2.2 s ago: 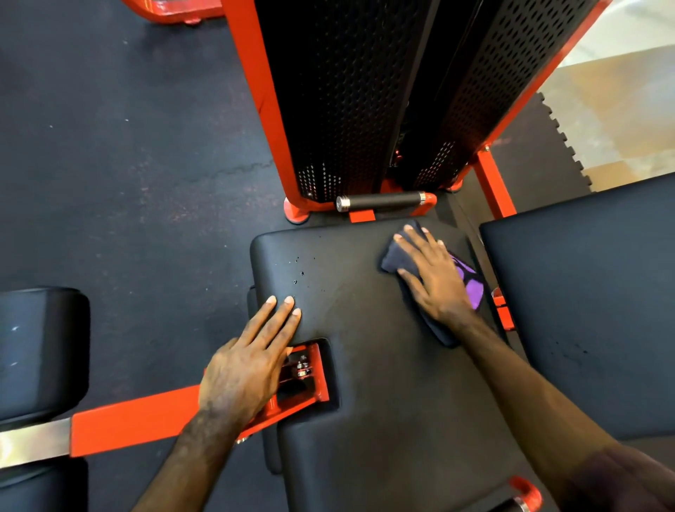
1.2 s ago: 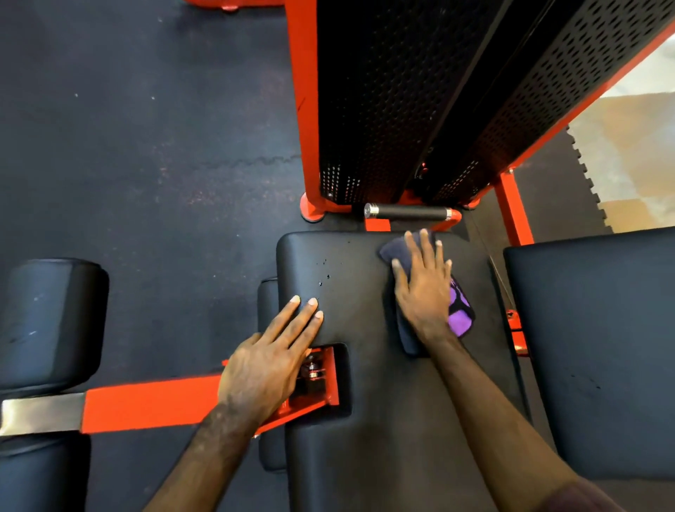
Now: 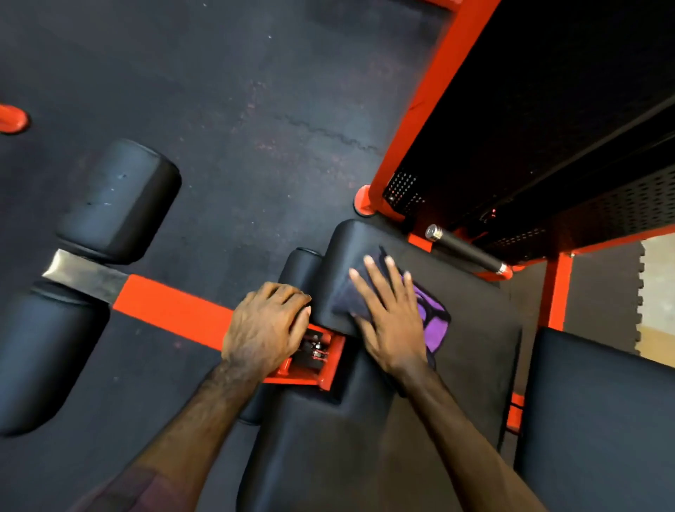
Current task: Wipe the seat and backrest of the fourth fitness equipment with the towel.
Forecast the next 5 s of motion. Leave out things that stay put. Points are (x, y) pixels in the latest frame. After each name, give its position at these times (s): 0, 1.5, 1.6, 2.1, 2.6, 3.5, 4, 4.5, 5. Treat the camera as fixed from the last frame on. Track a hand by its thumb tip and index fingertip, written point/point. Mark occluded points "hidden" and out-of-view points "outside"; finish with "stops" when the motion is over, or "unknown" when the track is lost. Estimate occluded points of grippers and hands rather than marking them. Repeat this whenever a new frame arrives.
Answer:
purple and grey towel: (394, 315) (359, 263) (356, 264) (366, 244) (367, 239) (411, 274) (481, 314) (504, 366) (503, 413)
left hand: (305, 308)/(304, 298) (273, 309)/(262, 301) (273, 310)/(262, 302) (273, 311)/(263, 302) (273, 312)/(264, 303) (343, 301)/(346, 281) (415, 296)/(419, 266) (447, 306)/(441, 265) (439, 349)/(445, 315)
right hand: (364, 305)/(368, 265) (292, 288)/(317, 280) (297, 290)/(323, 280) (302, 257)/(331, 251) (298, 256)/(325, 243) (382, 233)/(394, 241) (483, 273)/(487, 287) (487, 347)/(517, 342) (486, 393)/(512, 381)

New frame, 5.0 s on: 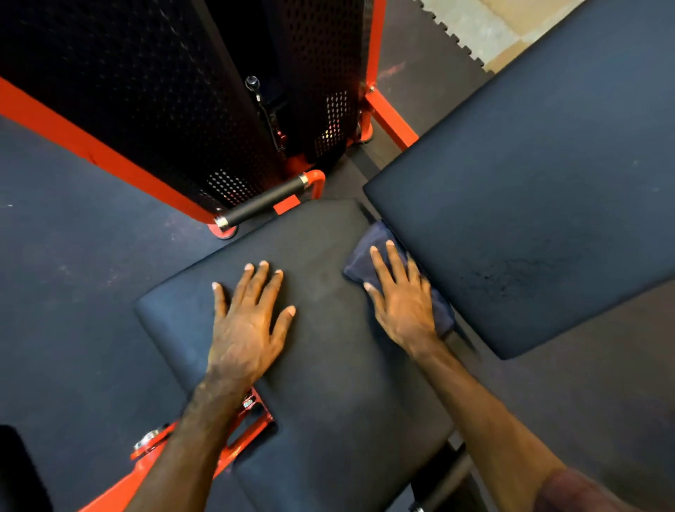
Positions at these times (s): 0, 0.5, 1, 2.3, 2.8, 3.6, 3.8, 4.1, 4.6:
purple and grey towel: (399, 281) (460, 362) (451, 413) outside outside (339, 469) outside outside outside
left hand: (291, 311)/(277, 277) (297, 411)/(298, 370) (267, 436)/(284, 392) (248, 454)/(268, 416) (241, 444)/(268, 413) (242, 449)/(264, 410) (251, 441)/(265, 398) (351, 356)/(346, 307) (662, 146)/(634, 83)
right hand: (373, 283)/(383, 251) (435, 347)/(453, 321) (439, 402)/(465, 386) outside outside (327, 464)/(327, 425) (424, 473)/(434, 428) outside outside

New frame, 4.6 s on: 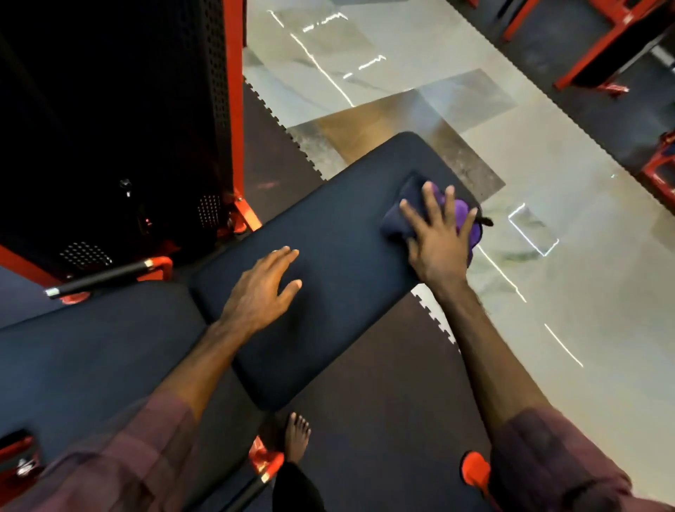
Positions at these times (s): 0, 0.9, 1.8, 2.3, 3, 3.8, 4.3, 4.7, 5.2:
purple and grey towel: (432, 220) (436, 207) (413, 168) (394, 157) (390, 194) (400, 219) (435, 235) (418, 256) (402, 256)
left hand: (299, 279)/(294, 248) (352, 209)/(338, 183) (351, 209)/(333, 187) (339, 221)/(315, 206) (330, 234)/(308, 219) (329, 249)/(307, 232) (329, 254)/(308, 236) (324, 263)/(307, 244) (314, 272)/(296, 256)
right hand: (411, 242)/(410, 206) (414, 228)/(410, 195) (404, 185)/(387, 165) (378, 174)/(365, 153) (383, 214)/(363, 195) (399, 241)/(379, 222) (429, 260)/(404, 246) (418, 279)/(390, 273) (397, 274)/(370, 265)

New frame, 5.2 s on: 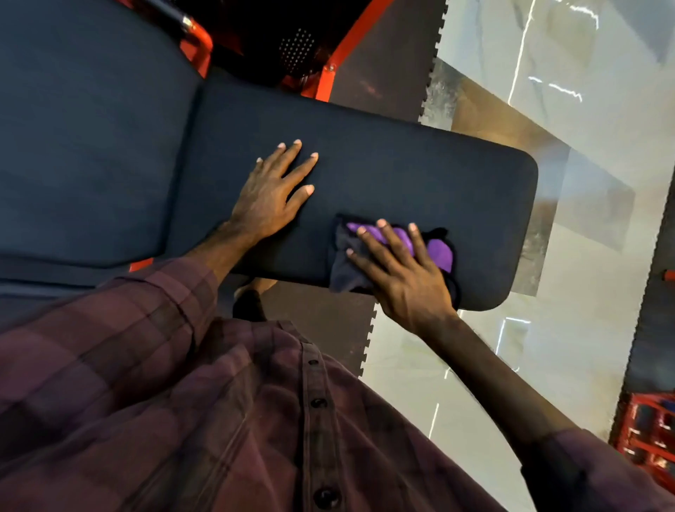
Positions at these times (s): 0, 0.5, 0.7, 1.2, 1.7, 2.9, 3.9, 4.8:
purple and grey towel: (392, 259) (391, 203) (374, 219) (401, 195) (409, 157) (347, 182) (346, 213) (320, 240)
left hand: (308, 187)/(310, 156) (300, 184)/(298, 151) (300, 181)/(294, 147) (299, 177)/(288, 145) (298, 177)/(285, 141) (277, 178)/(271, 145) (242, 196)/(236, 168) (203, 241)/(184, 224)
right hand: (372, 267)/(359, 234) (368, 214)/(374, 180) (354, 235)/(347, 202) (389, 204)/(384, 169) (387, 167)/(390, 135) (326, 196)/(323, 166) (328, 224)/(322, 194) (296, 252)/(283, 227)

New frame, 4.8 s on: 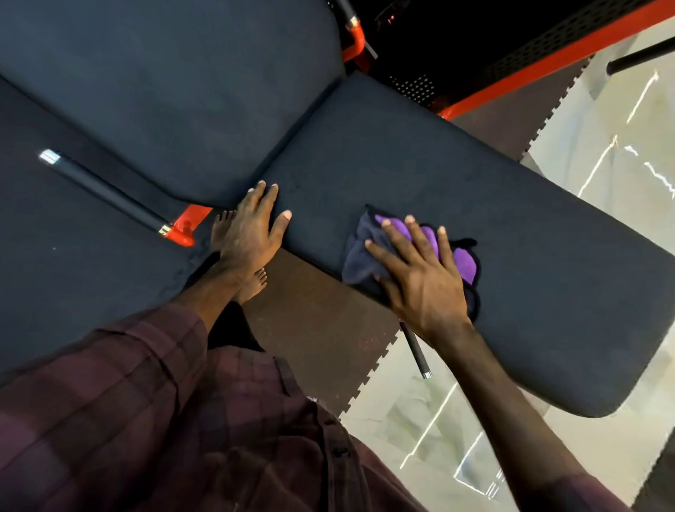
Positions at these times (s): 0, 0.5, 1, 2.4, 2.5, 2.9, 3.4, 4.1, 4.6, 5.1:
purple and grey towel: (411, 260) (380, 225) (369, 213) (455, 205) (486, 182) (470, 176) (451, 139) (411, 158) (398, 158) (365, 162)
right hand: (381, 261)/(378, 230) (352, 234)/(350, 207) (344, 236)/(339, 210) (436, 215)/(433, 185) (459, 188)/(464, 160) (448, 188)/(447, 159) (421, 146)/(424, 120) (393, 178)/(376, 158) (376, 168)/(367, 147) (343, 178)/(337, 155)

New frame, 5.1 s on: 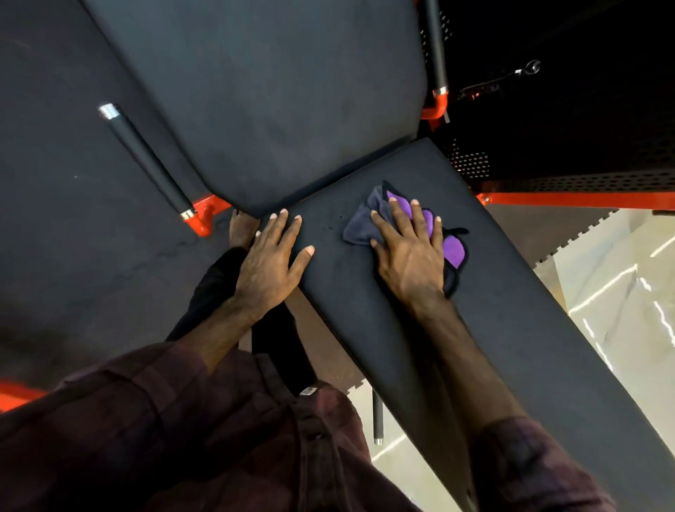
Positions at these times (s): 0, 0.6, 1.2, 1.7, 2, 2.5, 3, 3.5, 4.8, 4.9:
purple and grey towel: (404, 232) (363, 274) (337, 241) (313, 232) (314, 223) (323, 203) (333, 210) (355, 213) (432, 237) (441, 221)
left hand: (308, 249)/(293, 219) (287, 252)/(273, 224) (262, 246)/(264, 227) (238, 250)/(241, 228) (230, 243)/(230, 220) (254, 232)/(252, 213) (281, 239)/(273, 218) (289, 226)/(284, 207) (315, 213)/(302, 196) (316, 215)/(302, 197)
right hand: (377, 239)/(380, 214) (344, 292)/(330, 265) (313, 258)/(310, 231) (295, 254)/(288, 228) (292, 235)/(288, 210) (297, 217)/(294, 194) (314, 223)/(312, 198) (340, 225)/(342, 200) (410, 249)/(411, 220) (418, 224)/(426, 199)

